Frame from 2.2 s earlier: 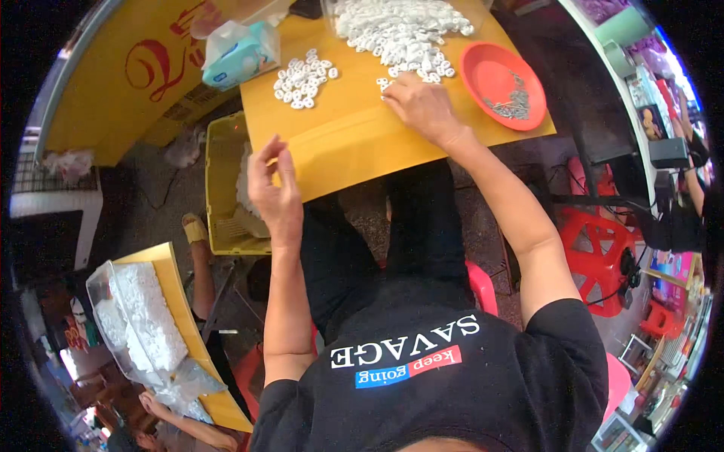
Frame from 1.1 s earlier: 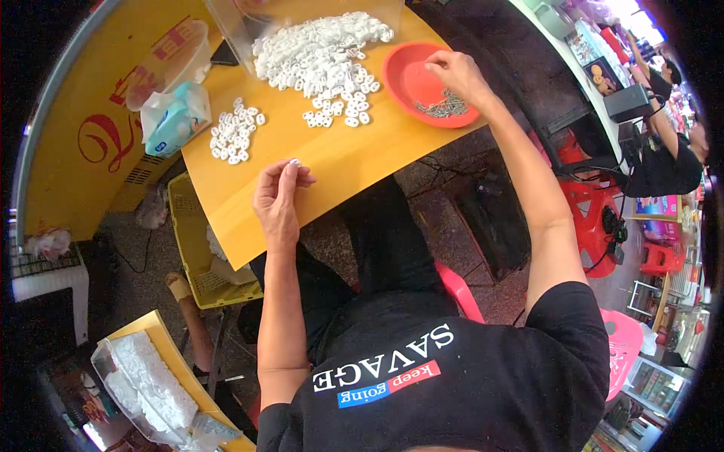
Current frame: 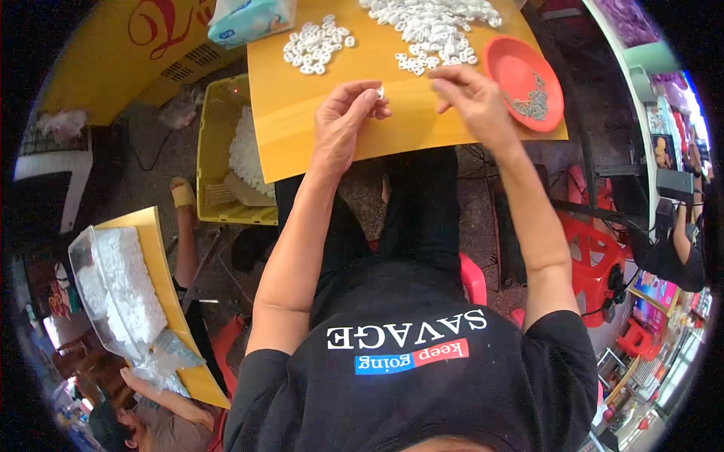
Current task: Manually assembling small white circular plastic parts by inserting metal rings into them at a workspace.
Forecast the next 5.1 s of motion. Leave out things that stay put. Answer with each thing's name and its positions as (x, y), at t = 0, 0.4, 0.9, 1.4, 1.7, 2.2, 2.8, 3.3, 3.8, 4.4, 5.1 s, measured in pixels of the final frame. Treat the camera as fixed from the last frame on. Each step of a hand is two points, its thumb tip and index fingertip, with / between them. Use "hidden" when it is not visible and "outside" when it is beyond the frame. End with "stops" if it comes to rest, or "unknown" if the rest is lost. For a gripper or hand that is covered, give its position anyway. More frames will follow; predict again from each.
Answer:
small white two-hole plastic insert: (380, 93) (378, 95) (372, 91) (366, 86) (368, 85) (367, 84) (369, 86) (370, 87) (371, 87) (376, 91) (378, 87)
thin metal wire ring: (428, 75) (380, 85) (379, 87) (379, 90) (378, 91) (378, 93) (378, 93) (380, 96) (379, 98) (380, 91) (381, 88)
right hand: (437, 82)/(430, 75) (388, 89)/(390, 81) (376, 82)/(382, 77) (380, 81)/(382, 78) (383, 77)/(378, 77) (382, 80)/(376, 81) (384, 80)/(383, 84) (384, 82)/(383, 86) (382, 83)/(383, 89) (387, 87)/(392, 85) (387, 83)/(395, 85)

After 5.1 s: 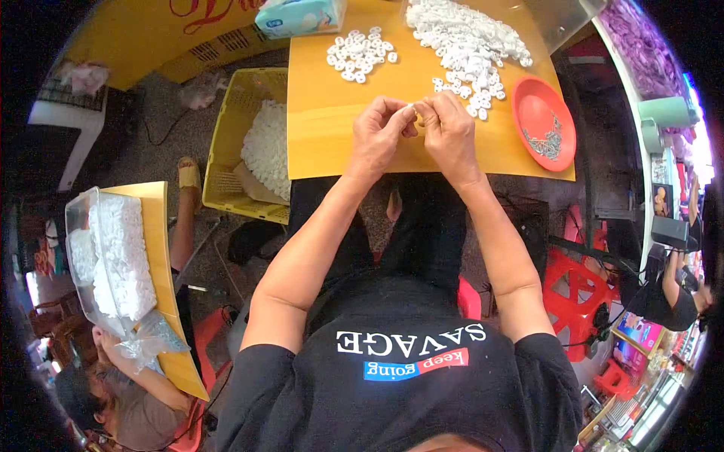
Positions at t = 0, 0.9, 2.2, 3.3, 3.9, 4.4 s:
small white two-hole plastic insert: (411, 106) (406, 103) (397, 101) (394, 101) (394, 99) hidden
white oval plastic shell: (393, 56) (391, 59) (412, 95) (402, 98) (401, 96) hidden
left hand: (410, 109)/(409, 111) (404, 105)/(405, 107) (397, 103)/(398, 104) (396, 102)/(397, 105) (391, 99)/(392, 102) unknown
right hand: (421, 104)/(427, 107) (399, 63)/(398, 55) (421, 97)/(413, 89) (408, 101)/(407, 94) (408, 101)/(403, 90) unknown

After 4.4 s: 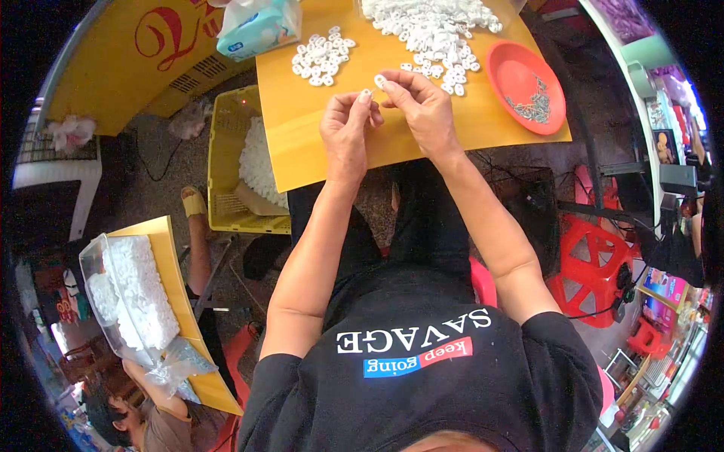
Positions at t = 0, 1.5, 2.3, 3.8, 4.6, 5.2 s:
small white two-hole plastic insert: hidden (373, 90) (316, 141) (358, 113) (365, 113) (372, 112)
white oval plastic shell: hidden (378, 86) (317, 140) (359, 112) (366, 111) (373, 110)

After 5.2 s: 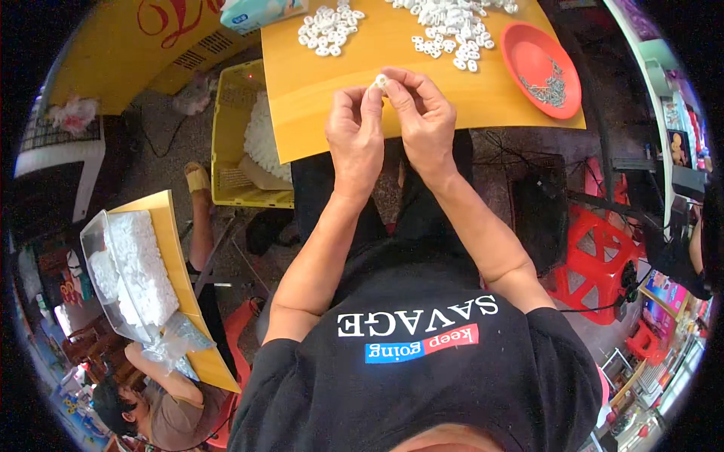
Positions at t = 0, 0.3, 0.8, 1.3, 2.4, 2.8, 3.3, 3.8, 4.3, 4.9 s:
small white two-hole plastic insert: (380, 82) (379, 93) (389, 86) (386, 96) (379, 102) (373, 103) (373, 101) (357, 114) (366, 115) (322, 103)
white oval plastic shell: (381, 80) (379, 93) (389, 86) (386, 96) (379, 102) (373, 103) (373, 101) (357, 114) (366, 115) (322, 103)
left hand: (375, 91)/(374, 95) (374, 99)/(372, 103) (363, 105)/(364, 110) (366, 111)/(365, 114) (366, 111)/(362, 114) (366, 110)/(363, 114) (353, 105)/(365, 107) (344, 115)/(378, 97) (359, 120)/(387, 112) (316, 102)/(328, 86)
right hand: (390, 86)/(385, 73) (389, 94)/(383, 84) (395, 85)/(386, 77) (394, 93)/(383, 82) (389, 97)/(373, 92) (381, 103)/(374, 95) (385, 96)/(381, 84) (371, 113)/(374, 77) (383, 119)/(384, 75) (409, 96)/(400, 80)

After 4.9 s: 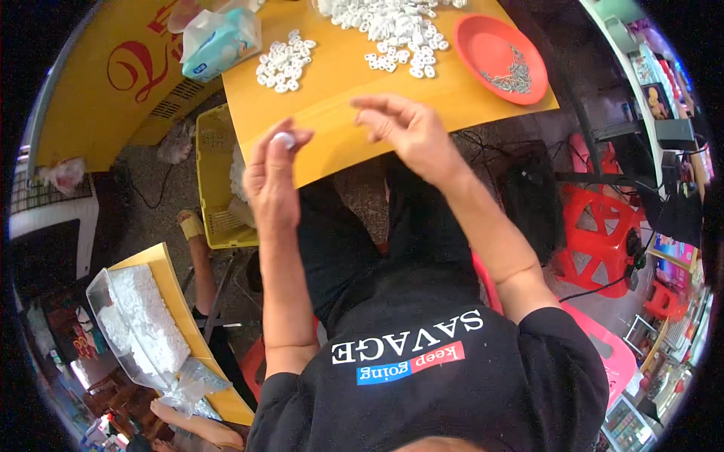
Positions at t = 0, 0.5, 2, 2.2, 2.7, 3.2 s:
left hand: (278, 141)/(288, 122) (219, 179)/(211, 169) (321, 96)/(323, 85) (322, 97)/(327, 89) (318, 100)/(323, 97) (320, 101)/(325, 99)
right hand: (367, 116)/(357, 101) (382, 50)/(382, 44) (336, 82)/(331, 77) (334, 90)/(329, 86) (420, 65)/(418, 58) (523, 64)/(523, 61)

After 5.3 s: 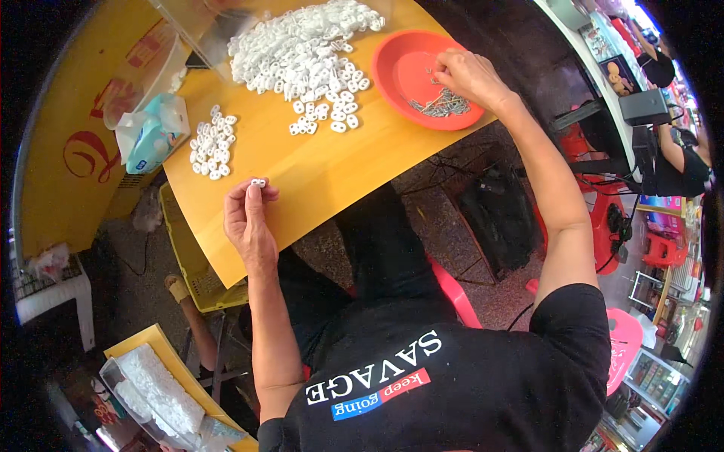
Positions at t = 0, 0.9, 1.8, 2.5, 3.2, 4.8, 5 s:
thin metal wire ring: (433, 75) (275, 172) (273, 181) (263, 175) (261, 178) hidden hidden
right hand: (440, 73)/(444, 69) (273, 163)/(272, 166) (267, 172)/(274, 174) (261, 163)/(264, 161) (263, 172)/(269, 171) (293, 105)/(293, 102) (294, 111)/(290, 104)

